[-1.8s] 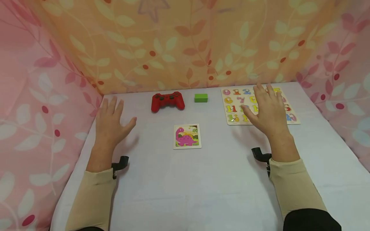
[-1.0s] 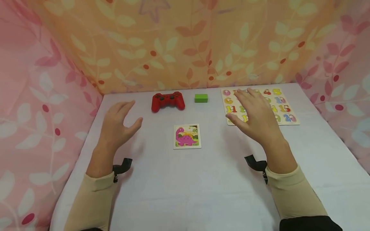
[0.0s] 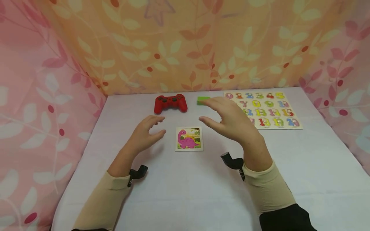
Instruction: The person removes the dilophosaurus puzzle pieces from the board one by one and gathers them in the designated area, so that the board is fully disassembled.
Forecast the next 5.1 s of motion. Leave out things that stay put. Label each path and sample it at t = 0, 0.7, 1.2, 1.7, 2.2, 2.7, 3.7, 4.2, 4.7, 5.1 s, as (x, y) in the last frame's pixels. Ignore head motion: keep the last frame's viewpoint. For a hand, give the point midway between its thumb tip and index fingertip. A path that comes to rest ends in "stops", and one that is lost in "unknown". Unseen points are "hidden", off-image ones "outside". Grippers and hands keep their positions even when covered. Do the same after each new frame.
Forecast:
puzzle piece with pink dinosaur head: (182, 133) (182, 133) (182, 133) (182, 133) (182, 133) (182, 133) (181, 132) (182, 132) (185, 124) (193, 120)
left hand: (164, 125) (173, 137) (175, 140) stops
right hand: (200, 112) (179, 122) (179, 131) (180, 134) (181, 134) (182, 134) (182, 133) (183, 132) (187, 126) (194, 121)

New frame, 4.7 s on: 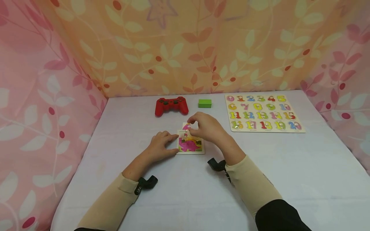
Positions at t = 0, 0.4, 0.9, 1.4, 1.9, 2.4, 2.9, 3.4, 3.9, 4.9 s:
puzzle piece with pink dinosaur head: (187, 126) (194, 122) (205, 123) (215, 125) (212, 133) (211, 135) (210, 135) (210, 135) hidden hidden
right hand: (188, 128) (195, 124) (207, 124) (216, 125) (213, 132) (212, 134) (212, 126) (203, 124) (187, 133) (189, 137)

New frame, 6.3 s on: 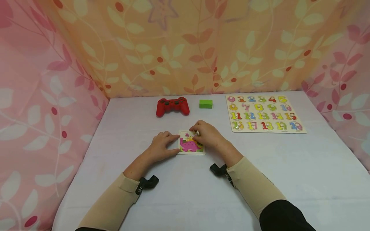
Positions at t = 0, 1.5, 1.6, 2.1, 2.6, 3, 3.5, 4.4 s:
cream puzzle piece with pink spot: (190, 134) (191, 134) (190, 134) (190, 134) (193, 129) (192, 126) (207, 123) (221, 133)
right hand: (190, 135) (191, 135) (191, 135) (191, 135) (193, 131) (194, 126) (210, 122) (223, 131)

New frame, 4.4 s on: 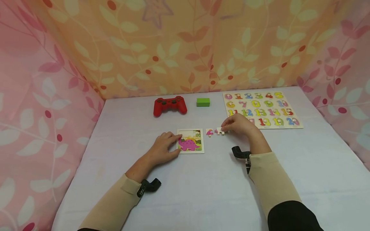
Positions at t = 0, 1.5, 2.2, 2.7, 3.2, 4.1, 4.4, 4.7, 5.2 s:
right hand: (222, 129) (198, 133) (197, 136) (196, 136) (196, 136) (193, 138) (193, 138) (193, 137) (195, 134)

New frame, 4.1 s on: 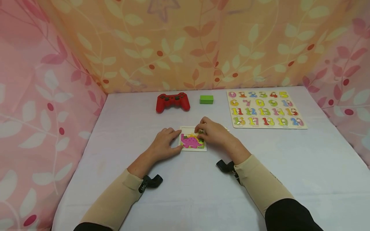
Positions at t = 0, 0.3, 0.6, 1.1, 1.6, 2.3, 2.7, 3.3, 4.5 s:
puzzle piece with green foliage: (199, 131) (200, 131) (199, 131) (200, 130) (201, 129) (221, 117) (231, 119) (239, 129) (238, 133)
right hand: (196, 136) (196, 135) (196, 135) (198, 132) (199, 130) (218, 115) (230, 117) (240, 128) (225, 119)

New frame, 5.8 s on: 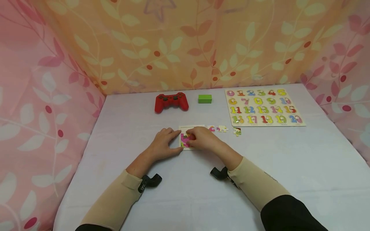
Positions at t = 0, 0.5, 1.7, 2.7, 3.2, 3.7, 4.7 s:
pink and green puzzle piece: (185, 137) (185, 136) (185, 132) (217, 128) (213, 138) stops
right hand: (186, 138) (186, 138) (187, 132) (221, 130) (214, 140) (218, 132) (219, 120)

